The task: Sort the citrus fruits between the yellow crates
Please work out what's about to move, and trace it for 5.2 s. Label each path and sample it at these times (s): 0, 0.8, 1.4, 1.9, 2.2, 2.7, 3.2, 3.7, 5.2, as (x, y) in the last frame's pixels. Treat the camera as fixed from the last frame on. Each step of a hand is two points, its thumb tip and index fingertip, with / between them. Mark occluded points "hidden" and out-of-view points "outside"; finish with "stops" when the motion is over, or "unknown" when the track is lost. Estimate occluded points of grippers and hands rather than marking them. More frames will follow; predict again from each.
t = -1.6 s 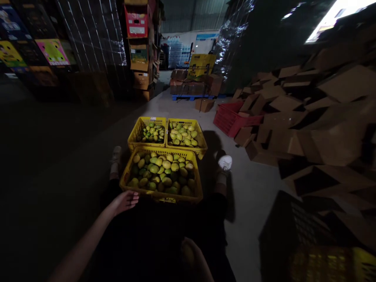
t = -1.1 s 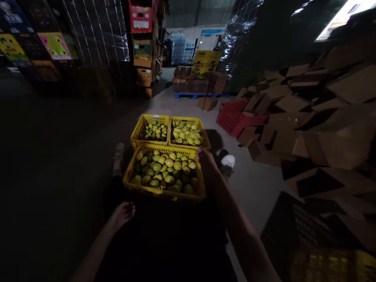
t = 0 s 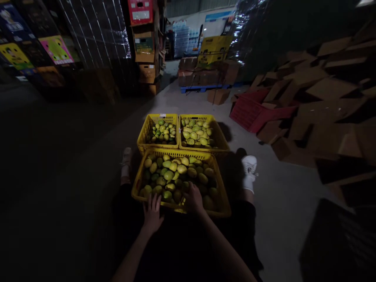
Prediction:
oval yellow citrus fruit: hidden (155, 186) (147, 199) (144, 195) (148, 191) (175, 178) (167, 173) (175, 180) (171, 180)
plump yellow-green citrus fruit: hidden (195, 194) (214, 210) (238, 218) (267, 228) (193, 185) (190, 181) (190, 180) (191, 185)
left hand: (161, 216)/(160, 196) (160, 194)/(157, 187) (151, 206)/(149, 192) (141, 189)/(149, 189) (148, 183)/(156, 187) (181, 189)/(177, 172) (171, 175)/(167, 170) (181, 187)/(177, 174) (174, 167)/(176, 177)
right hand: (187, 193)/(187, 184) (193, 197)/(197, 190) (207, 210)/(211, 204) unknown

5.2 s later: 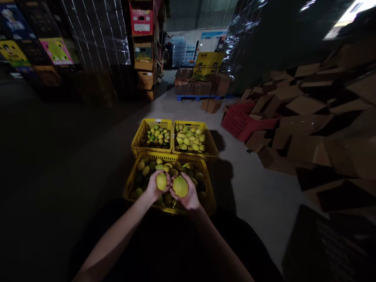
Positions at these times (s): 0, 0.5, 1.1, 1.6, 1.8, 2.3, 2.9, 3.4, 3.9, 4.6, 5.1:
oval yellow citrus fruit: (162, 182) (162, 182) (158, 173) (159, 176) (159, 172) (165, 169) (167, 178) (163, 172) (163, 172) (165, 172) (163, 168)
plump yellow-green citrus fruit: (180, 186) (180, 187) (178, 177) (176, 179) (178, 179) (181, 176) (180, 178) (181, 178) (180, 177) (182, 173) (191, 180)
left hand: (165, 169)/(167, 179) (165, 170)/(166, 179) (156, 169)/(161, 168) (156, 171)/(162, 171) (156, 168)/(162, 171) (169, 171)/(163, 164) (174, 185)/(169, 172) (170, 179)/(162, 166) (170, 176)/(165, 168) (166, 173)/(165, 164) (160, 167)/(163, 159)
right hand: (186, 169)/(173, 181) (182, 172)/(171, 176) (182, 173)/(180, 171) (179, 169)/(172, 176) (181, 169)/(174, 176) (173, 179)/(180, 169) (176, 183)/(181, 170) (175, 183)/(184, 172) (174, 184)/(184, 172) (184, 177)/(186, 168) (193, 174)/(188, 172)

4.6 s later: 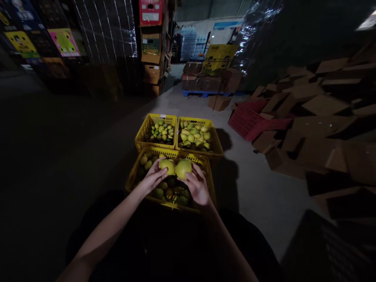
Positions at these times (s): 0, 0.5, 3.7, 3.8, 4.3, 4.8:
plump yellow-green citrus fruit: (184, 169) (192, 177) hidden hidden hidden hidden
large yellow-green citrus fruit: hidden hidden (189, 164) (204, 164) (219, 175) (211, 173)
left hand: (168, 168)/(167, 159) (162, 162)/(165, 154) (153, 184)/(150, 180) (155, 185)/(154, 180) (161, 184)/(157, 175) (155, 162)/(162, 162)
right hand: (186, 173)/(189, 164) (196, 170)/(191, 169) (191, 163)/(190, 158) (205, 157)/(201, 156) (219, 164)/(221, 166) (211, 162)/(210, 165)

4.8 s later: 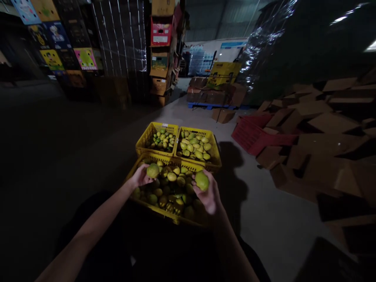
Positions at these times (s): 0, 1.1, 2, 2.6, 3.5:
large yellow-green citrus fruit: (202, 181) (176, 186) (177, 186) (178, 185) (183, 167)
light green citrus fruit: (153, 171) (156, 177) (147, 185) (148, 170) (166, 160)
left hand: (151, 166)/(157, 168) (156, 168)/(158, 169) (150, 175)/(151, 175) (143, 166)/(154, 166) (162, 154)/(167, 157)
right hand: (202, 171)/(202, 173) (177, 176)/(174, 178) unknown

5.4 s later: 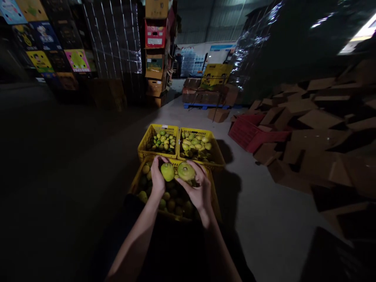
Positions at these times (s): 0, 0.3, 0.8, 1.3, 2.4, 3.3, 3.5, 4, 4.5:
large yellow-green citrus fruit: (186, 172) (187, 174) (183, 172) (188, 178) (194, 179) (196, 181) (194, 178) (216, 184) (231, 190)
light green citrus fruit: (167, 171) (164, 169) (166, 166) (163, 167) (161, 165) (168, 173) (168, 172) (163, 165) (159, 159)
left hand: (155, 156)/(164, 162) (157, 160)/(165, 159) (160, 158)/(167, 155) (162, 164)/(168, 160) (158, 157)/(169, 156) (163, 166)/(166, 158) (163, 166)/(167, 158) unknown
right hand: (178, 178)/(186, 162) (190, 167)/(184, 167) (189, 166)/(186, 165) (194, 165)/(187, 170) (200, 168)/(191, 168) (204, 175)/(201, 172) (204, 177)/(201, 172) (223, 181)/(219, 175) (239, 188)/(233, 181)

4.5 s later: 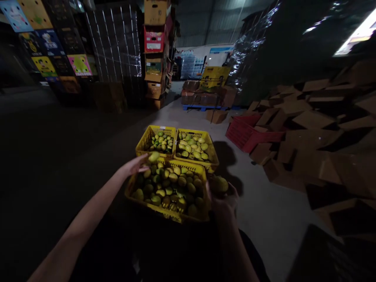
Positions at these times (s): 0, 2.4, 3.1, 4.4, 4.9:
elongated green citrus fruit: hidden (180, 173) (190, 165) (176, 168) (175, 166)
left hand: (145, 153)/(148, 157) (145, 199)/(139, 189) (160, 164)/(156, 153) (151, 150)/(159, 155) (151, 154)/(155, 157)
right hand: (225, 183)/(220, 177) (181, 165)/(179, 168) (183, 165)/(186, 163) (181, 156)/(175, 161) (177, 159)/(175, 160)

